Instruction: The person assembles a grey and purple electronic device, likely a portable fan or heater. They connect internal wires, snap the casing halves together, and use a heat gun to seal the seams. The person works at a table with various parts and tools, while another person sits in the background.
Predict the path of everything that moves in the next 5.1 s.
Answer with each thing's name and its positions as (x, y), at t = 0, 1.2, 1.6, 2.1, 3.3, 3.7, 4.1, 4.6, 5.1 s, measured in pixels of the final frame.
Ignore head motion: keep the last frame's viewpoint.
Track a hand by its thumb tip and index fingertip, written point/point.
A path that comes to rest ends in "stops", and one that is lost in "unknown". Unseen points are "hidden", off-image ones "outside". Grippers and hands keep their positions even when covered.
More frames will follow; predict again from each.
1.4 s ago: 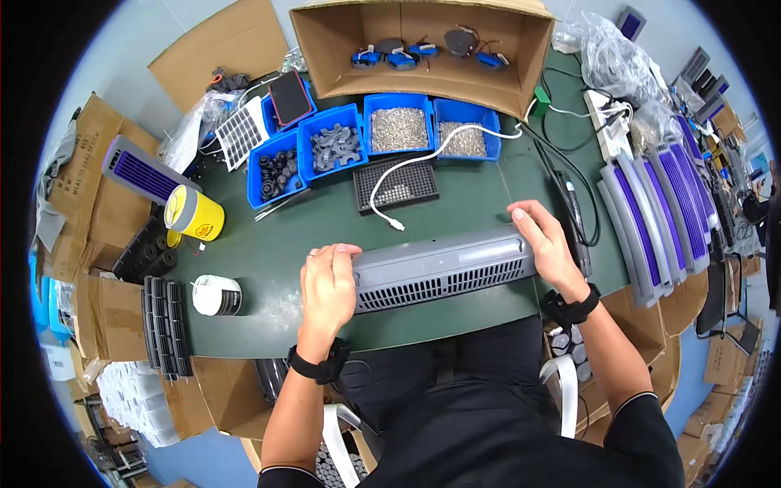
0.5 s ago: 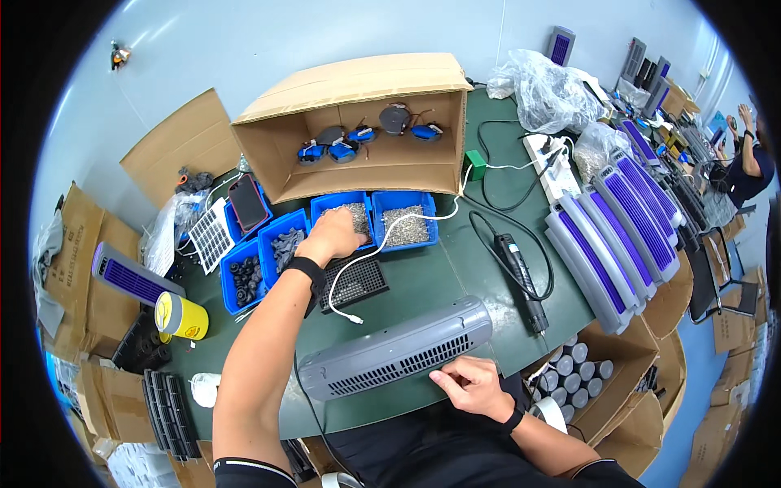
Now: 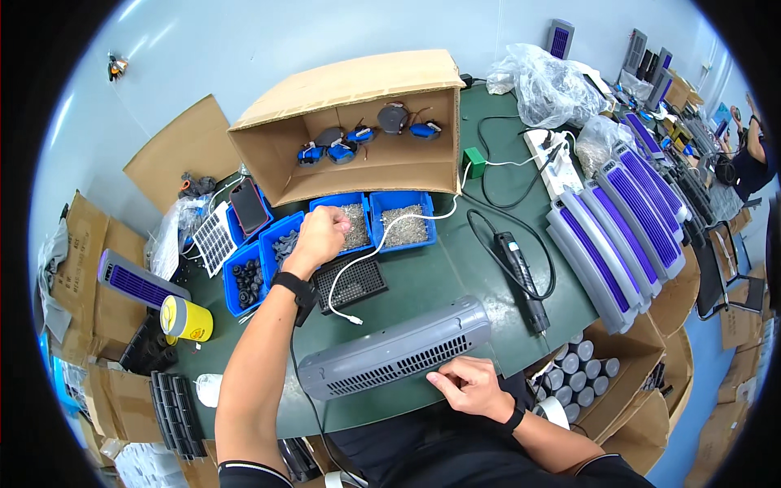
left hand: (345, 226)/(344, 225) (424, 386)/(430, 390) (433, 384)/(442, 388) (421, 395)/(426, 389) (415, 407)/(421, 412) (399, 402)/(405, 405) (388, 404)/(394, 409) (383, 410)/(390, 416) (348, 413)/(354, 410)
right hand: (431, 376)/(444, 379) (438, 392)/(437, 388) (445, 383)/(448, 377) (477, 345)/(481, 342) (423, 410)/(419, 404) (416, 374)/(416, 370) (411, 382)/(411, 377) (390, 417)/(386, 412) (353, 397)/(353, 394)

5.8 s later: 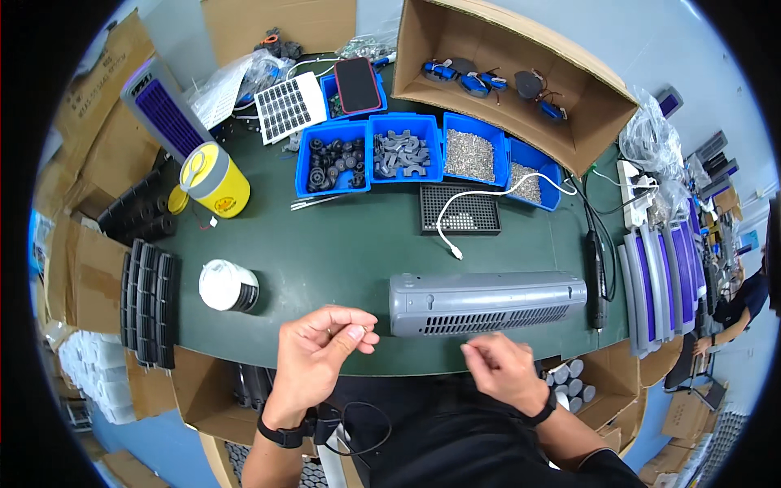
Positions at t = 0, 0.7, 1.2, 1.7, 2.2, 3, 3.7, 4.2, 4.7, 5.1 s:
left hand: (363, 328)/(370, 319) (389, 274)/(413, 264) (382, 278)/(418, 272) (466, 272)/(467, 256) (480, 274)/(478, 262) (511, 267)/(508, 252) (544, 271)/(541, 259) (507, 195)/(506, 174) (519, 208)/(529, 185) (545, 273)/(552, 246)
right hand: (468, 348)/(476, 347) (517, 340)/(524, 342) (515, 340)/(521, 341) (511, 340)/(521, 338) (510, 343)/(520, 341) (506, 346)/(515, 344) stops

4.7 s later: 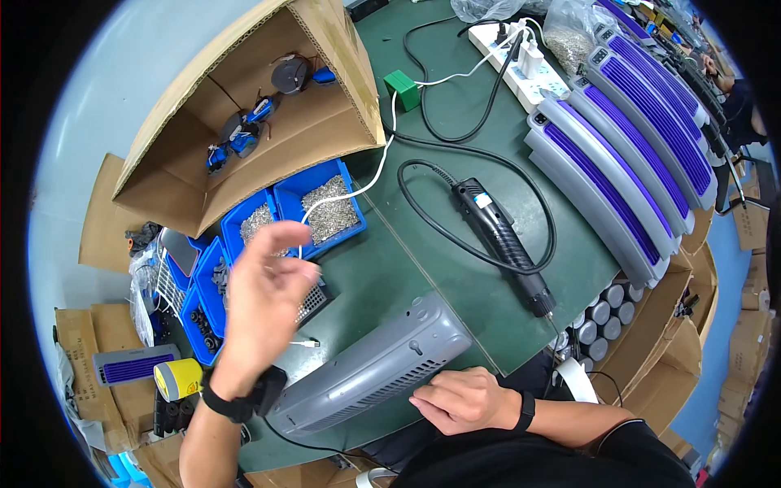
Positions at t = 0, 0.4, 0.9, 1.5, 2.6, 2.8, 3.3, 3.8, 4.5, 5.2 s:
grey and purple tower fan body: (376, 368) (376, 368) (376, 368) (376, 368) (376, 368) (376, 368) (386, 344) (395, 333) stops
black corded electric screwdriver: (505, 244) (505, 244) (505, 244) (505, 244) (505, 244) (504, 247) (522, 279) (560, 320) (469, 271) (493, 309)
left hand: (313, 275)/(307, 236) (401, 313)/(398, 265) (385, 309)/(394, 272) (407, 311)/(406, 274) (399, 303)/(404, 265) (376, 334)/(368, 279) (369, 400)/(326, 348) (387, 385)/(328, 327) (385, 387)/(329, 334) (385, 387)/(337, 341)
right hand: (419, 398)/(423, 395) (419, 399)/(423, 395) (509, 324)/(515, 326) (483, 328)/(490, 321) (503, 313)/(511, 311) (519, 296)/(540, 283) (532, 343)/(527, 329) (508, 352)/(524, 297) (391, 303)/(424, 271) (413, 347)/(440, 317)

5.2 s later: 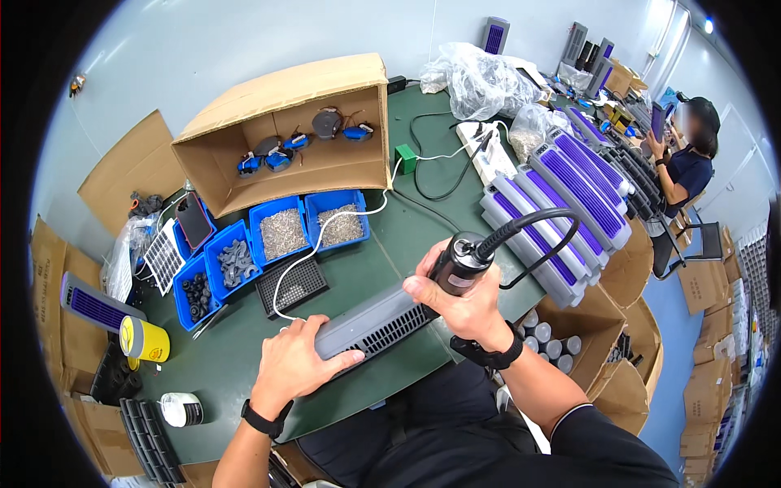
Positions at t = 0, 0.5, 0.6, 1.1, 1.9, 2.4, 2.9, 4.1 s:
grey and purple tower fan body: (371, 326) (367, 326) (368, 325) (364, 328) (367, 324) (376, 326) (393, 316) (383, 352)
black corded electric screwdriver: (454, 273) (456, 292) (444, 301) (377, 293) (386, 322) (396, 343) (326, 359) (319, 316)
left hand: (362, 358)/(322, 325) (354, 328)/(329, 311) (352, 322)/(331, 309) (353, 330)/(331, 314) (358, 332)/(336, 316) (320, 318)/(317, 307) (332, 342)/(323, 324) (313, 360)/(304, 336)
right hand: (405, 287)/(423, 270) (412, 310)/(426, 277) (398, 318)/(412, 289) (329, 318)/(350, 304) (333, 345)/(356, 323) (343, 379)/(354, 337) (294, 388)/(297, 348) (283, 354)/(293, 296)

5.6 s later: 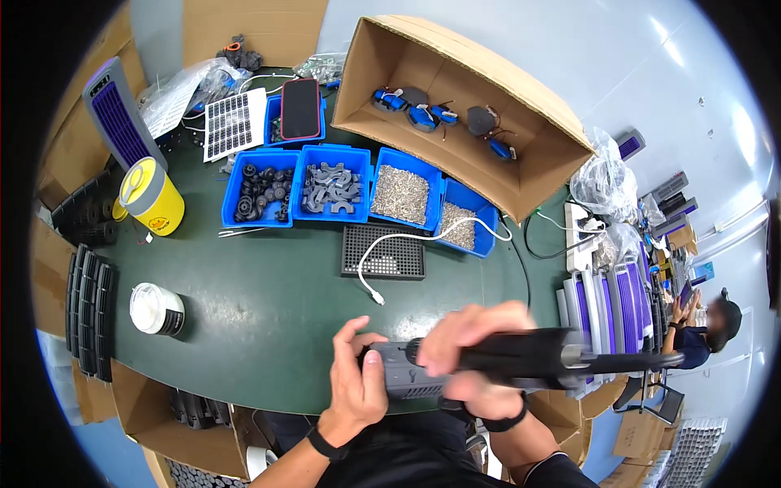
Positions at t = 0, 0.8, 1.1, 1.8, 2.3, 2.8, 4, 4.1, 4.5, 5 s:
grey and purple tower fan body: (437, 371) (430, 371) (427, 373) (418, 378) (418, 377) (427, 397) (419, 354) (420, 354) (422, 369) (597, 447)
black corded electric screwdriver: (498, 356) (524, 341) (539, 348) (569, 338) (583, 338) (549, 307) (541, 306) stops
left hand: (369, 354)/(358, 318) (368, 363)/(339, 323) (359, 361)/(332, 320) (323, 364)/(298, 325) (320, 365)/(296, 327) (357, 427)/(323, 388) (299, 338)/(320, 321) (300, 338)/(321, 321) (296, 343)/(316, 314) (495, 434)/(484, 389)
right hand: (442, 393)/(471, 328) (474, 349)/(497, 324) (505, 368)/(516, 327) (548, 338)/(552, 322) (580, 342)/(573, 315) (536, 302)/(551, 277) (501, 354)/(503, 318) (502, 354)/(504, 317) (516, 389)/(509, 345) (625, 481)/(644, 446)

